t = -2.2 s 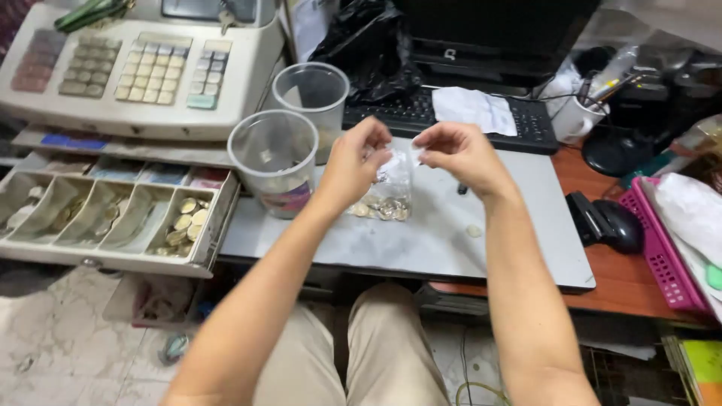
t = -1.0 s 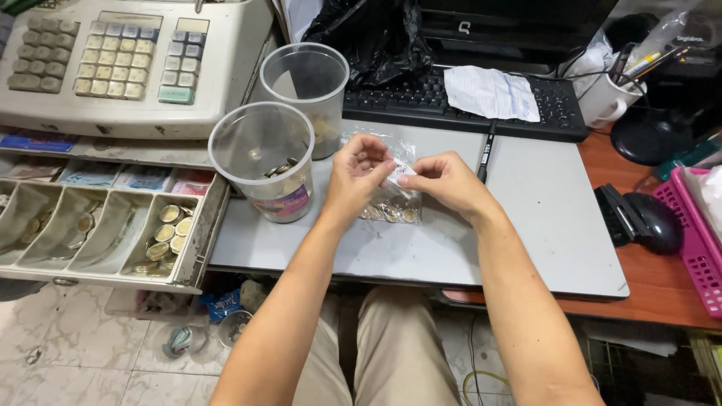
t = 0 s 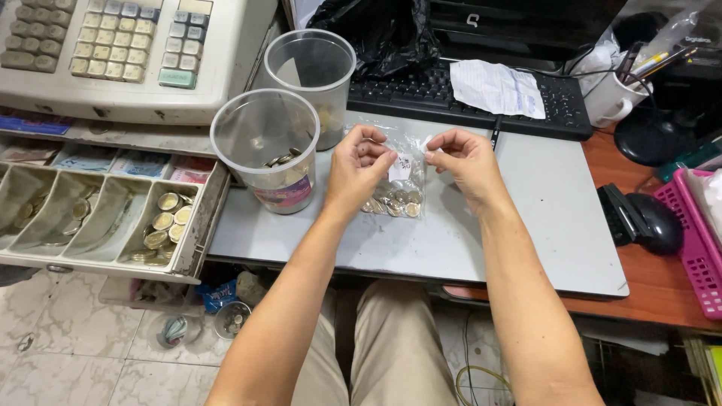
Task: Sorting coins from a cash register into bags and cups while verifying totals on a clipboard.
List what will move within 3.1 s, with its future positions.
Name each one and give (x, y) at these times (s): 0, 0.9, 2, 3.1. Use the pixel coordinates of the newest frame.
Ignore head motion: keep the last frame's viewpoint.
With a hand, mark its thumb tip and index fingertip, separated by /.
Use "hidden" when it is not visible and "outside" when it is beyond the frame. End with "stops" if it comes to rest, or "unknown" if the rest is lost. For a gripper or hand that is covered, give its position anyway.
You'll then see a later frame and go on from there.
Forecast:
small white paper slip with writing: (426, 144) (412, 166) (410, 164) (412, 160)
left hand: (394, 155)/(383, 141) (398, 163)/(389, 145) (397, 166)/(385, 148) (403, 164)/(396, 134)
right hand: (423, 157)/(430, 145) (409, 169)/(408, 168) (411, 170)/(409, 167) (412, 164)/(423, 142)

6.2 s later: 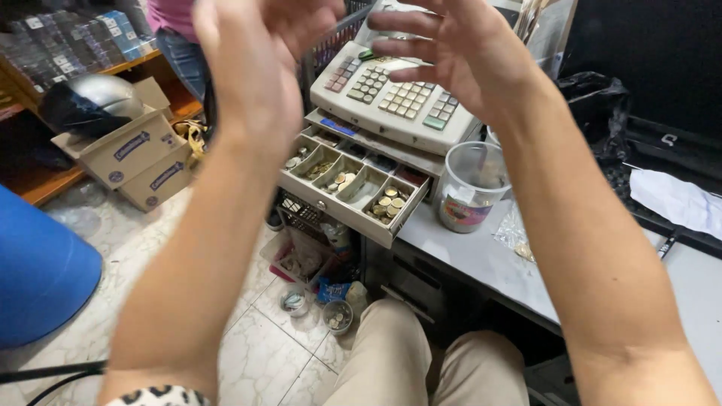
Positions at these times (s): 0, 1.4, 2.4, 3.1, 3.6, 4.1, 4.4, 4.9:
wooden clipboard with papers: hidden (340, 291) (387, 329) (395, 334) stops
red pen on a black string: hidden (513, 299) (571, 306) (578, 311) stops
right hand: outside (482, 306)/(499, 277) (586, 258)/(570, 224) (590, 269)/(582, 234) (589, 269)/(585, 235) (584, 269)/(581, 249) (589, 269)/(569, 247) (582, 271)/(577, 241)

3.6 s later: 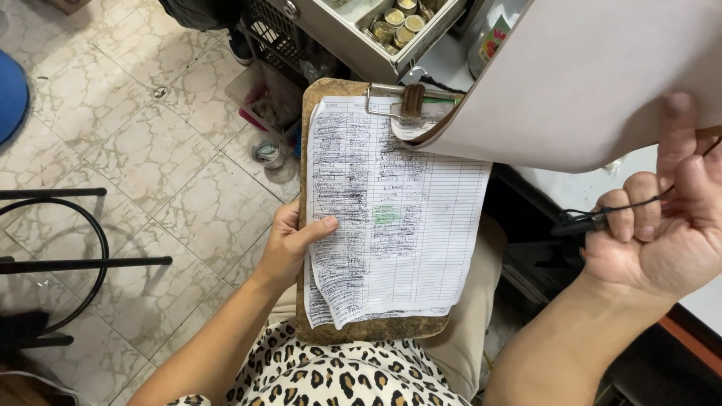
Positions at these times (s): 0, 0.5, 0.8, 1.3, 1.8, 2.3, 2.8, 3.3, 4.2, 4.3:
wooden clipboard with papers: (387, 212) (388, 213) (388, 213) (388, 214) (387, 214) (386, 214) (385, 215) (385, 215) (380, 211) (374, 202)
red pen on a black string: (637, 215) (636, 219) (636, 221) (637, 221) (632, 220) (631, 220) (637, 218) (641, 218) (645, 220) (665, 215)
left hand: (335, 222)/(341, 210) (333, 216)/(343, 205) (326, 210)/(318, 232) (317, 206)/(308, 234) (314, 207)/(305, 236) (312, 204)/(305, 235) (311, 203)/(304, 235) (311, 202)/(304, 234) (306, 199)/(316, 225) (295, 192)/(313, 207)
right hand: (689, 164)/(712, 112) (684, 162)/(701, 133) (692, 164)/(681, 127) (681, 165)/(698, 120) (676, 169)/(694, 113) (673, 169)/(689, 123) (672, 176)/(691, 154) (679, 175)/(682, 171) (675, 178)/(675, 181) (636, 207)/(642, 175)

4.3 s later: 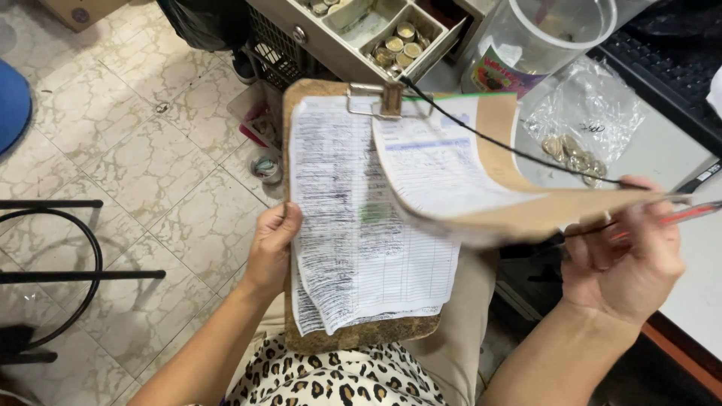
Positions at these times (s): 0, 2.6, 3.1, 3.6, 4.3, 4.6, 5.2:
left hand: (296, 205)/(313, 219) (103, 107)/(150, 118) (385, 168)/(399, 152) (394, 254)/(413, 227) (259, 173)/(263, 172) (288, 170)/(290, 168) (265, 170)/(267, 167)

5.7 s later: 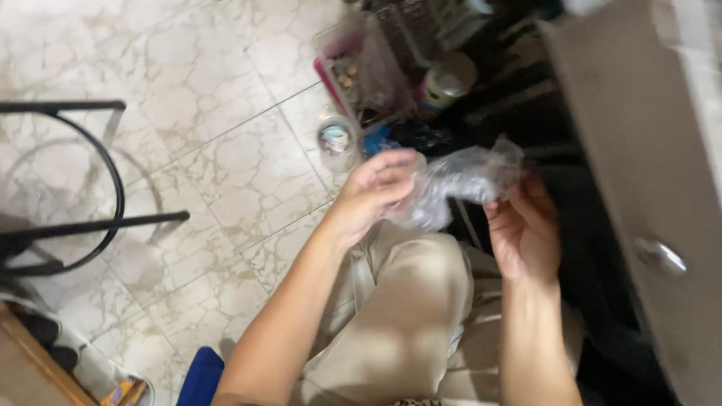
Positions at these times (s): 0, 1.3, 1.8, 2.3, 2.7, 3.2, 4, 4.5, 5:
crumpled clear plastic bag: (453, 184) outside outside outside outside outside outside outside outside
left hand: (412, 186)/(411, 154) outside outside outside outside outside outside outside outside
right hand: (512, 186)/(522, 173) outside outside outside outside outside outside outside outside

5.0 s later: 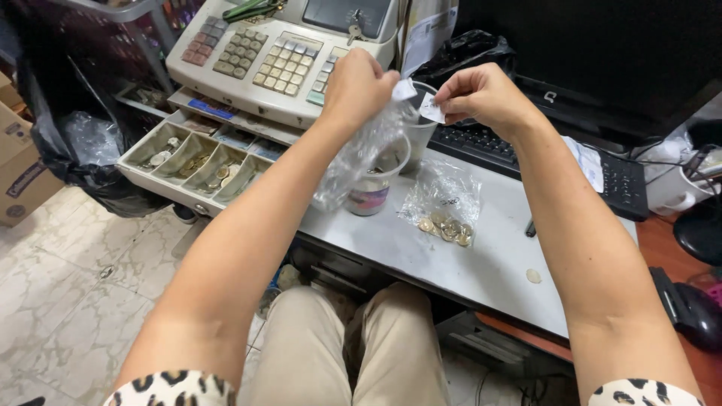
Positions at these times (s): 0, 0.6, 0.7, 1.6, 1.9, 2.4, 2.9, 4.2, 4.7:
clear plastic cup with colorful label: (376, 175) (376, 175) (376, 175) (373, 167) (392, 213) (427, 235) (427, 235) (475, 146) hidden
crumpled clear plastic bag: (361, 152) (368, 118) (371, 127) (355, 125) (355, 120) (405, 153) (396, 138) (382, 191) (362, 186)
small white paper slip with writing: (432, 108) (449, 115) (452, 122) (488, 201) stops
left hand: (396, 76)/(377, 95) (350, 64)/(400, 65) (351, 84)/(396, 81) (332, 88)/(354, 70) (334, 84)/(373, 77) (388, 139)/(431, 114) (353, 126)/(389, 105) (424, 187)/(445, 177) (388, 154)/(398, 139)
right hand: (440, 109)/(436, 103) (459, 122)/(463, 96) (463, 131)/(468, 101) (341, 190)/(398, 136) (372, 232)/(421, 179) (481, 217)/(483, 150) (447, 271)/(487, 191) (480, 171)/(436, 112) unknown

